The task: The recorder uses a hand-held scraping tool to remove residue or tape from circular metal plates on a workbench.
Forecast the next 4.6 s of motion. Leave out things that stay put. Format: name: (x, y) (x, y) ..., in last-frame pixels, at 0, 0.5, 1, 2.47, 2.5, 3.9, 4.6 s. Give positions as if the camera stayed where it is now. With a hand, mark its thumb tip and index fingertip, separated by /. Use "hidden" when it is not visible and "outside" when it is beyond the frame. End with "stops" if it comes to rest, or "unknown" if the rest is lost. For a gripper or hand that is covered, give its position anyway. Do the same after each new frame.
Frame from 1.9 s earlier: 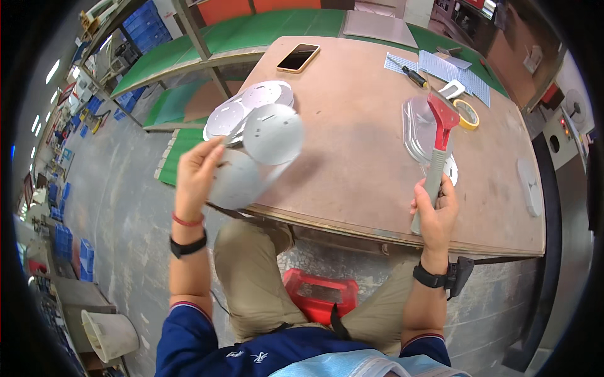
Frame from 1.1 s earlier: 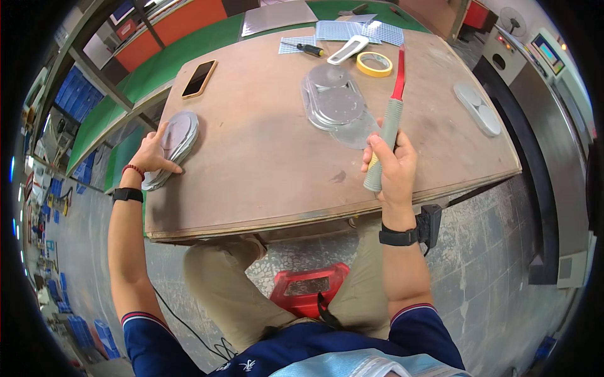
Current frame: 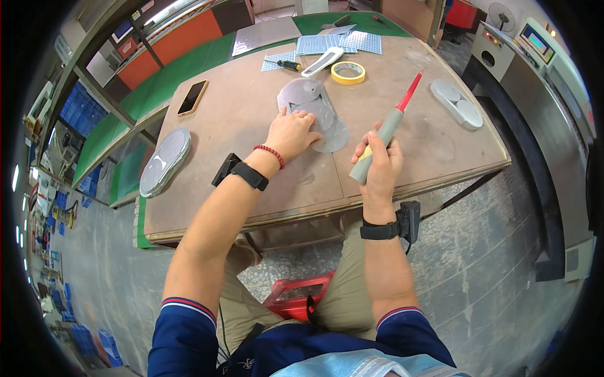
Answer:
red scraper with grey handle: (387, 128) (382, 124) (385, 124) (303, 150) (302, 149) (242, 175) (242, 166)
double-disc metal plate: (307, 103) (241, 94) (290, 110) (225, 181) (225, 182) (245, 184) (244, 182)
left hand: (318, 139)/(310, 122) (232, 107)/(232, 101) (283, 134)/(287, 126) (231, 229)/(226, 215) (232, 229)/(227, 214) (261, 243)/(250, 212) (262, 242)/(250, 211)
right hand: (372, 134)/(375, 126) (363, 133)/(368, 122) (367, 132)/(371, 122) (300, 167)/(301, 171) (300, 167)/(300, 169) (260, 196)/(254, 179) (255, 183)/(254, 169)

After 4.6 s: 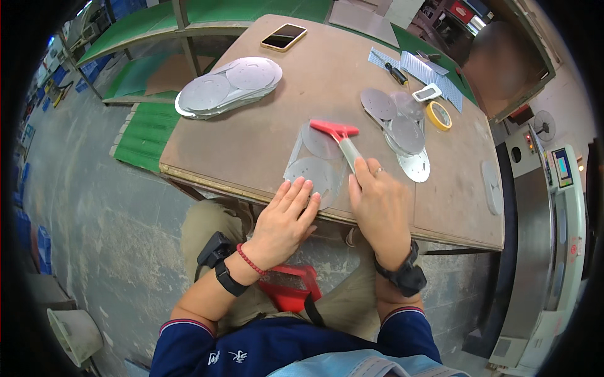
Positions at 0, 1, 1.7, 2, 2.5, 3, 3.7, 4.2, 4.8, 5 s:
red scraper with grey handle: (350, 153) (345, 154) (351, 180) (354, 176) (357, 160) (344, 179) (332, 181) (336, 185) (366, 151) (387, 161)
right hand: (357, 179)/(362, 164) (348, 183)/(353, 170) (353, 219)/(360, 191) (353, 206)/(362, 186) (356, 192)/(362, 176) (350, 218)/(356, 193) (336, 228)/(340, 194) (338, 230)/(345, 200) (367, 173)/(374, 157) (397, 183)/(402, 166)

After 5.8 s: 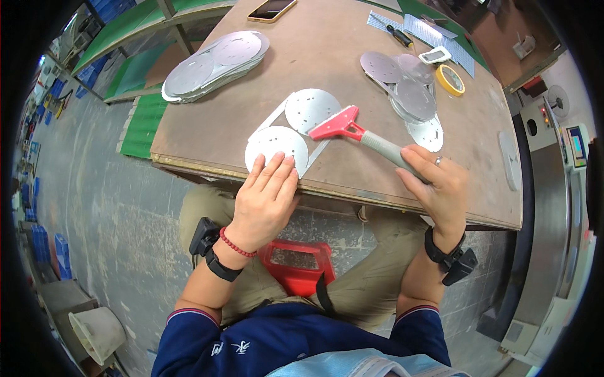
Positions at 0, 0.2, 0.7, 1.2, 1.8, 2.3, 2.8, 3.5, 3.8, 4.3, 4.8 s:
red scraper with grey handle: (379, 145) (383, 156) (361, 148) (363, 154) (359, 132) (394, 127) (392, 165) (393, 168) (393, 169) (389, 162) (380, 145)
double-disc metal plate: (295, 132) (295, 132) (289, 128) (293, 129) (291, 131) (292, 130) (285, 118) stops
left hand: (290, 200)/(294, 175) (291, 203)/(295, 176) (294, 201)/(295, 173) (298, 203)/(298, 173) (296, 202)/(296, 174) (278, 191)/(273, 166) (305, 201)/(293, 163) (295, 204)/(313, 162) stops
right hand: (403, 176)/(407, 156) (406, 184)/(409, 164) (386, 178)/(388, 157) (384, 183)/(387, 161) (376, 157)/(382, 137) (409, 156)/(421, 139) (416, 195)/(424, 177) (415, 198)/(423, 181) (416, 197)/(422, 179) (411, 190)/(418, 173) (401, 172)/(406, 157)

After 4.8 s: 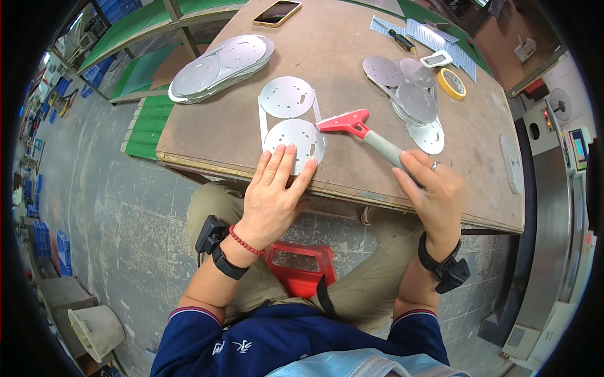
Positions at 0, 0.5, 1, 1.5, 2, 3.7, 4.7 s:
red scraper with grey handle: (381, 146) (369, 115) (373, 134) (360, 107) (343, 149) (313, 146) (294, 110)
right hand: (402, 173)/(407, 158) (380, 137)/(387, 128) (386, 161)/(394, 143) (367, 129)/(375, 117) (373, 177)/(376, 157) (338, 173)/(337, 155) (312, 129)/(312, 116)

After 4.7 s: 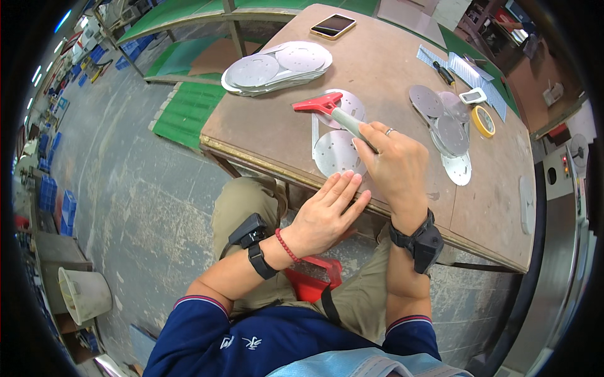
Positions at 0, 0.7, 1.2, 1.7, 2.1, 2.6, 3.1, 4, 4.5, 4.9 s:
red scraper with grey handle: (348, 123) (402, 165) (382, 171) (373, 178) (376, 185) (372, 204) (371, 198) (399, 177) (392, 198) (396, 209)
left hand: (349, 232)/(370, 195) (348, 230)/(365, 196) (351, 227)/(364, 195) (352, 227)/(364, 194) (355, 229)/(362, 197) (353, 231)/(360, 199) (353, 229)/(362, 198) (338, 204)/(330, 161) (334, 203)/(318, 148) (331, 205)/(323, 156)
right hand: (361, 143)/(364, 132) (420, 196)/(430, 179) (390, 203)/(401, 185) (381, 215)/(391, 196) (385, 224)/(396, 202) (388, 240)/(396, 219) (385, 236)/(393, 215) (410, 214)/(425, 197) (406, 235)/(415, 215) (408, 246)/(419, 227)

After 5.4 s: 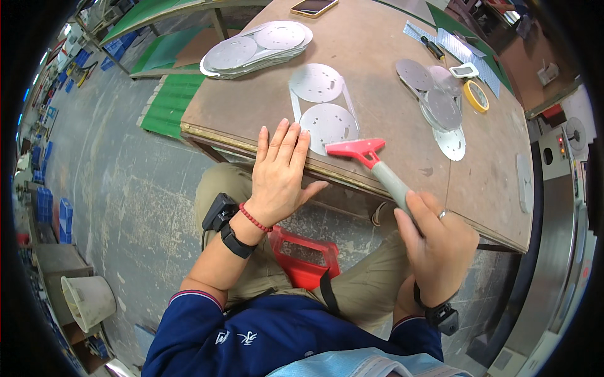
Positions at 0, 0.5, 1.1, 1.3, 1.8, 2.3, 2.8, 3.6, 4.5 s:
red scraper with grey handle: (388, 179) (386, 166) (383, 171) (382, 166) (374, 161) (370, 155) (362, 166) (363, 167) (411, 127)
double-disc metal plate: (323, 104) (319, 102) (311, 114) (310, 121) stops
left hand: (319, 185)/(308, 135) (319, 186)/(312, 136) (329, 199)/(333, 152) (334, 203)/(341, 158) (335, 202)/(345, 159) (334, 202)/(345, 159) (334, 202)/(344, 160) (334, 202)/(347, 160) (329, 200)/(339, 156)
right hand: (403, 219)/(414, 195) (395, 205)/(408, 182) (393, 212)/(406, 190) (391, 206)/(404, 183) (383, 199)/(396, 177) (376, 194)/(388, 172) (368, 206)/(381, 184) (372, 207)/(385, 185) (420, 161)/(435, 147)

